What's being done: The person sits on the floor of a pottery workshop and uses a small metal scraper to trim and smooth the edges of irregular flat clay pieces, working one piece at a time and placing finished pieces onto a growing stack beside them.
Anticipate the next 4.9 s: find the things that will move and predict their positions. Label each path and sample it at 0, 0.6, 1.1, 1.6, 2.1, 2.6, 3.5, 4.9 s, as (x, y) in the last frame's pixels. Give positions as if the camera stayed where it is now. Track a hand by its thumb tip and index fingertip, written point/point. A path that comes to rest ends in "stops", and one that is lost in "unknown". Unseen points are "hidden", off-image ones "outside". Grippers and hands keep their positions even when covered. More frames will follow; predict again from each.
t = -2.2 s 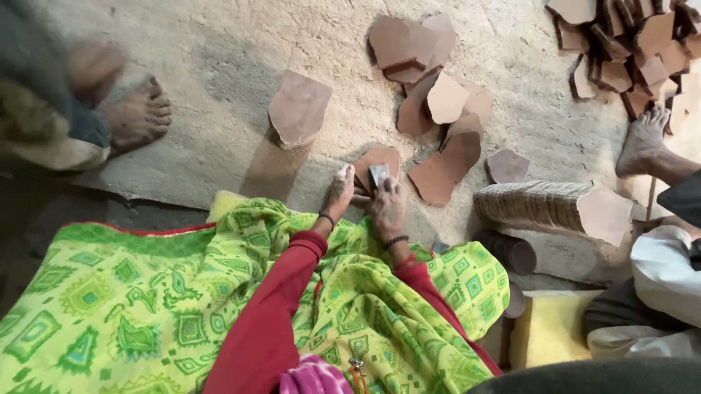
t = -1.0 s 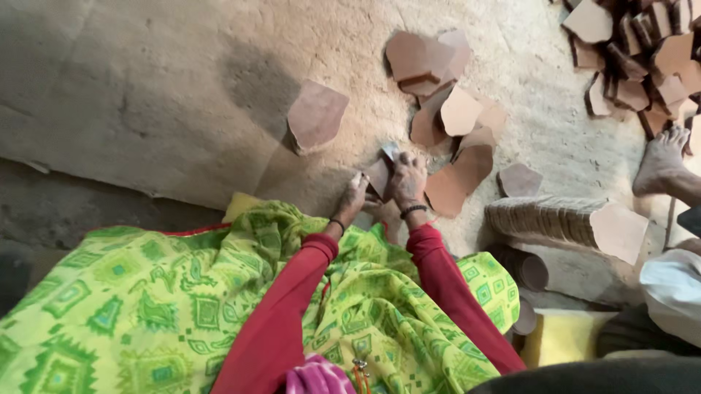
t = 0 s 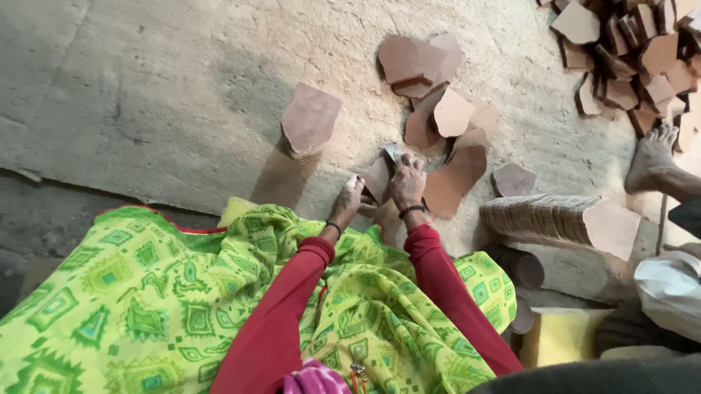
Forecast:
small metal scraper: (394, 155) (398, 171) (397, 176) (384, 164) (379, 165) (379, 172) (407, 172) (364, 172)
left hand: (364, 175)/(364, 175) (363, 181)/(363, 181) (362, 182)/(364, 178) (362, 177)/(361, 178) (361, 175)/(360, 173) (360, 174)/(360, 177) (376, 177)/(385, 160) (364, 195)/(364, 186)
right hand: (390, 177)/(389, 166) (394, 189)/(391, 184) (393, 191)/(394, 183) (384, 182)/(384, 172) (381, 186)/(378, 167) (380, 197)/(385, 183) (412, 164)/(410, 166) (371, 192)/(368, 178)

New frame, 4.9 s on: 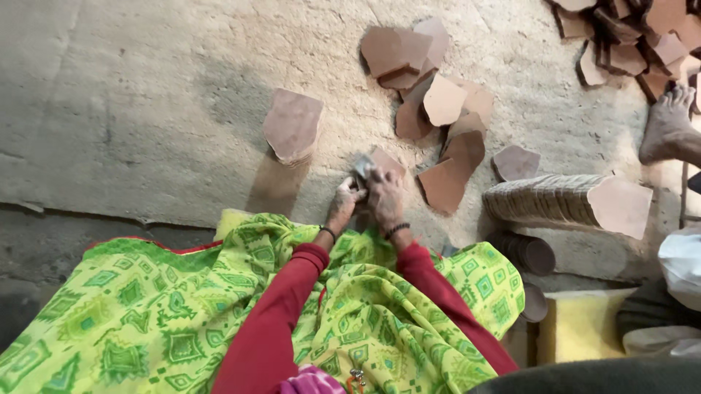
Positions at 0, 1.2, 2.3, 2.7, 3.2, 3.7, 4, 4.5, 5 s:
small metal scraper: (364, 169) (368, 167) (398, 162) (376, 176) (382, 179) (381, 183) (392, 173) (388, 175) (381, 178)
right hand: (372, 188)/(368, 174) (377, 177)/(373, 162) (399, 180)/(400, 163) (380, 192)/(379, 175) (386, 194)/(386, 178) (381, 199)/(383, 182) (390, 187)/(389, 179) (395, 183)/(393, 174) (384, 194)/(385, 175)

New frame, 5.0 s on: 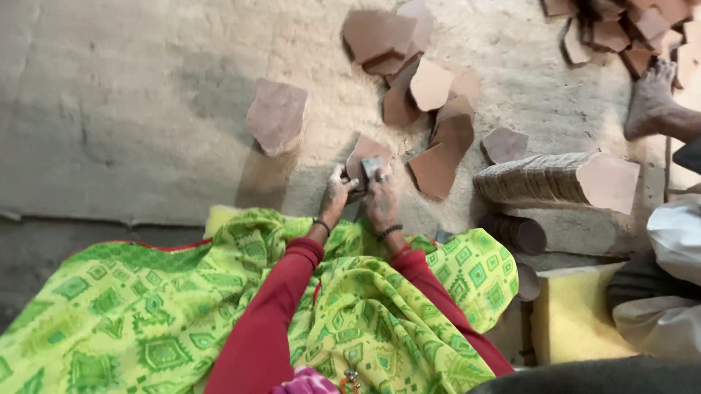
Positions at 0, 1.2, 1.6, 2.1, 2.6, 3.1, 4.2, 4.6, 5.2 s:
small metal scraper: (371, 167) (360, 163) (355, 172) (349, 167) (351, 167) (359, 161) (348, 168) (352, 159) (406, 152)
left hand: (358, 180)/(355, 171) (350, 173)/(356, 163) (354, 175)/(359, 162) (349, 181)/(359, 170) (352, 179)/(355, 167) (354, 175)/(357, 161) (352, 179)/(354, 170) (355, 177)/(357, 168) (339, 177)/(338, 180)
right hand: (375, 183)/(375, 164) (368, 178)/(363, 160) (361, 191)/(358, 177) (356, 180)/(355, 164) (359, 180)/(356, 163) (363, 181)/(367, 160) (359, 182)/(353, 158) (363, 175)/(356, 165) (410, 148)/(405, 148)

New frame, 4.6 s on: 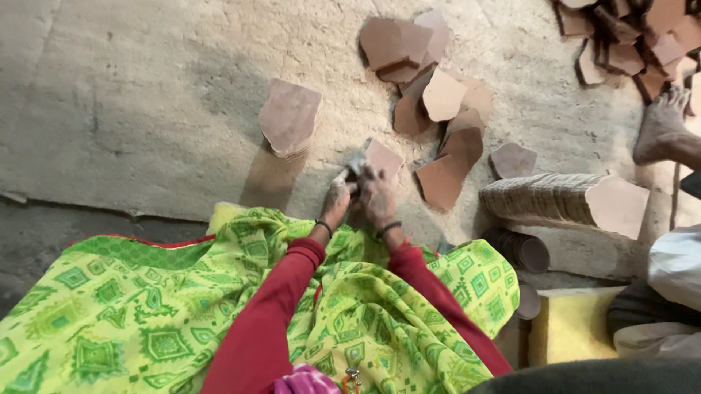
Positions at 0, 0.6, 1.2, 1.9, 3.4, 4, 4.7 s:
small metal scraper: (358, 164) (412, 161) (403, 159) (370, 166) (366, 167) (372, 164) (384, 139)
flat brown clay piece: (380, 164) (371, 177) (361, 193) (366, 167) stops
left hand: (360, 182)/(362, 173) (344, 181)/(342, 183) (363, 186)/(355, 170) stops
right hand: (368, 181)/(362, 170) (417, 157)/(412, 157) (406, 156)/(403, 159) (374, 189)/(374, 166) (370, 184)/(370, 167) (375, 187)/(377, 167) (381, 160)/(380, 146)

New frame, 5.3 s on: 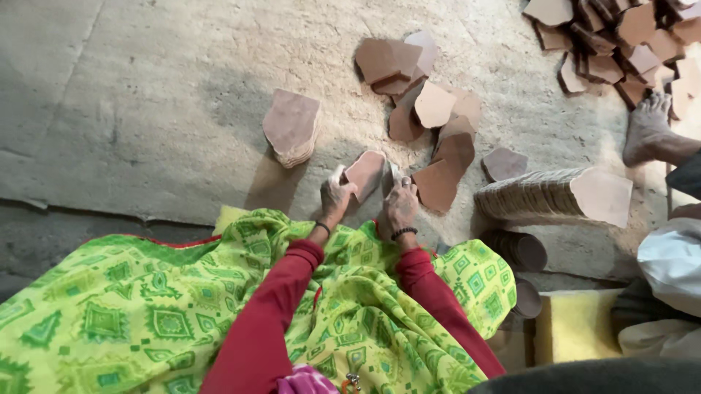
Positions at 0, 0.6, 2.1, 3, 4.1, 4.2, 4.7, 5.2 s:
small metal scraper: (391, 177) (376, 183) (378, 175) (378, 175) (377, 180) (367, 182) (358, 188) (359, 190)
flat brown clay piece: (365, 175) (367, 192) (362, 186) (364, 186) (358, 195) (352, 195) (342, 208) (338, 207)
left hand: (357, 183)/(349, 174) (373, 188)/(369, 189) (362, 184)/(367, 179) (366, 183)/(367, 181) (349, 197)/(361, 185) (351, 198)/(359, 186) (345, 211)/(349, 201) (344, 207)/(348, 197)
right hand: (393, 189)/(396, 173) (381, 194)/(381, 172) (380, 198)/(376, 171) (381, 195)/(374, 173) (382, 184)/(385, 190) (371, 185)/(372, 182) (358, 189)/(360, 179) (360, 190)/(370, 180)

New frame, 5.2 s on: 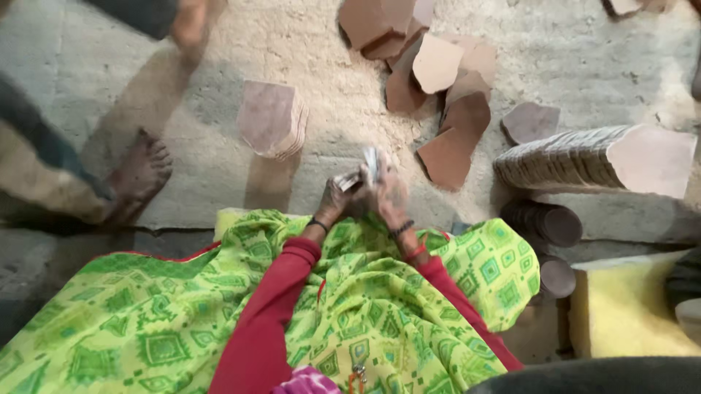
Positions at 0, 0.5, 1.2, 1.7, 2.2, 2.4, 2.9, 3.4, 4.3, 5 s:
small metal scraper: (371, 163) (366, 159) (388, 146) (391, 147) (407, 144) (391, 143) (393, 143) (390, 134) (383, 140) (388, 140)
flat brown clay piece: (353, 183) (350, 179) (354, 171) (358, 170) (359, 167) (356, 170) (361, 167) stops
right hand: (372, 163)/(383, 150) (366, 160)/(376, 146) (383, 147)/(399, 138) (383, 150)/(399, 138) (397, 149)/(411, 138) (391, 148)/(407, 134) (392, 146)/(403, 131) (388, 139)/(401, 126) (383, 145)/(399, 132) (383, 146)/(397, 131)

